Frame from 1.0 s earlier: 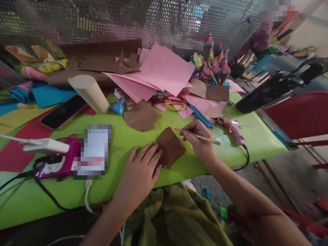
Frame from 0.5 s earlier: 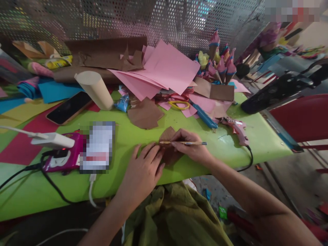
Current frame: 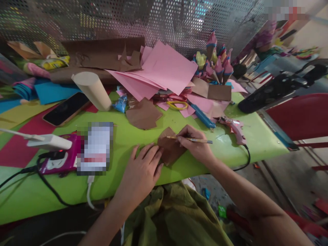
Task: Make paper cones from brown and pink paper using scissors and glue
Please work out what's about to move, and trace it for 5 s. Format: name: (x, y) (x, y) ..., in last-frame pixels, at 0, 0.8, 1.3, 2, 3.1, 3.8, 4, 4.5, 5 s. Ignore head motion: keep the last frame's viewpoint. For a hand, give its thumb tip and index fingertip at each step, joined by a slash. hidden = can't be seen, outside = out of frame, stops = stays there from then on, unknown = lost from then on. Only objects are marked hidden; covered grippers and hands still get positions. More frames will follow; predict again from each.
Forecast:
thin yellow pencil: (190, 139) (187, 140) (183, 146) (206, 136) (201, 140) (188, 154) (187, 156) (204, 144) (192, 158)
left hand: (160, 162)/(164, 152) (161, 165)/(165, 153) (162, 172)/(166, 158) (162, 170)/(165, 157) (163, 178)/(166, 162) (166, 183)/(168, 164) stops
right hand: (178, 138)/(179, 140) (174, 140)/(177, 141) (171, 149)/(172, 149) (190, 134)/(192, 135) (189, 138)/(190, 139) (175, 155)/(178, 156) (174, 157)/(176, 158) (190, 141)/(191, 142) (180, 159)/(181, 159)

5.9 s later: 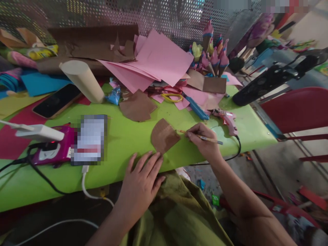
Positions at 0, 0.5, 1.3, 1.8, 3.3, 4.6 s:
thin yellow pencil: (200, 137) (186, 152) (201, 139) (188, 154) (212, 136) (183, 122)
left hand: (160, 173)/(164, 159) (160, 175)/(163, 160) (162, 175)/(164, 160) (163, 175)/(162, 161) (160, 172)/(162, 158) (164, 130)/(158, 120)
right hand: (187, 134)/(189, 135) (173, 153)/(176, 154) (187, 137)/(189, 138) (176, 155)/(178, 155) (198, 132)/(196, 131) (182, 122)/(178, 119)

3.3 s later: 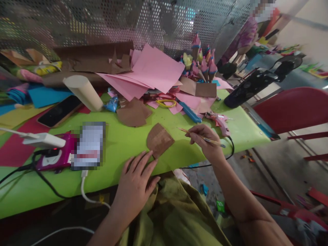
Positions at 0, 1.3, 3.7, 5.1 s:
brown fan-shaped paper piece: (159, 141) (161, 136) (153, 132) (159, 128)
thin yellow pencil: (203, 137) (177, 126) hidden hidden
left hand: (156, 174)/(158, 161) (159, 134)/(153, 125) (153, 122)/(146, 109) (155, 127)/(153, 120)
right hand: (190, 134)/(189, 134) (177, 126)/(172, 123) (148, 124)/(145, 119) (173, 128)/(168, 114)

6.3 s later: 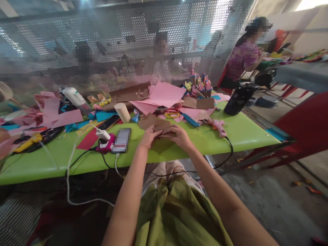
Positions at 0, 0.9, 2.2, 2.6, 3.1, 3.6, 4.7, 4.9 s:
brown fan-shaped paper piece: (163, 128) (164, 127) (165, 126) (167, 124) (170, 123) (171, 123) (169, 125) (170, 127)
left hand: (165, 132)/(160, 126) (164, 129)/(161, 126) (166, 132)/(161, 124) (166, 131)/(161, 125) (168, 130)/(169, 129) (167, 131)/(169, 130) stops
right hand: (164, 136)/(162, 134) (166, 132)/(166, 133) (164, 135)/(164, 133) (165, 132)/(167, 132) (170, 128)/(171, 130) (172, 127)/(178, 131) (170, 128)/(175, 131) (173, 127)/(178, 129)

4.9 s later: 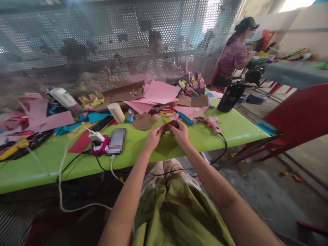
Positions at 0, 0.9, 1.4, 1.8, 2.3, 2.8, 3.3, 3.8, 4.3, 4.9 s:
left hand: (163, 128)/(167, 127) (165, 130)/(167, 127) (162, 127)/(163, 132) (162, 130)/(165, 133) (167, 132)/(169, 130) (163, 128)/(165, 130) (160, 129)/(161, 128) (161, 128)/(158, 127) stops
right hand: (168, 126)/(174, 128) (170, 123)/(175, 129) (173, 123)/(172, 123) (170, 131)/(169, 129) (170, 128)/(174, 130) (174, 126)/(173, 124) (173, 126)/(174, 124) (176, 124)/(178, 123) stops

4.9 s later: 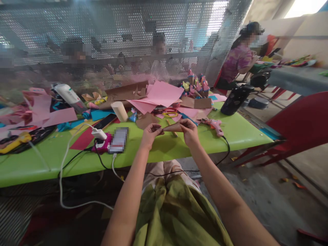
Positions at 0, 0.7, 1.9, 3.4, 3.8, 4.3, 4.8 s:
left hand: (164, 128)/(159, 128) (168, 136)/(170, 120) (170, 134)/(170, 133) (168, 131)/(171, 125) (165, 128)/(167, 126) (166, 130)/(170, 124) (168, 132)/(172, 126)
right hand: (178, 125)/(180, 125) (178, 127)/(178, 125) (170, 128)/(173, 129) (178, 120)/(182, 128) (174, 123)/(177, 127) (177, 123)/(178, 124) (180, 123)/(180, 126)

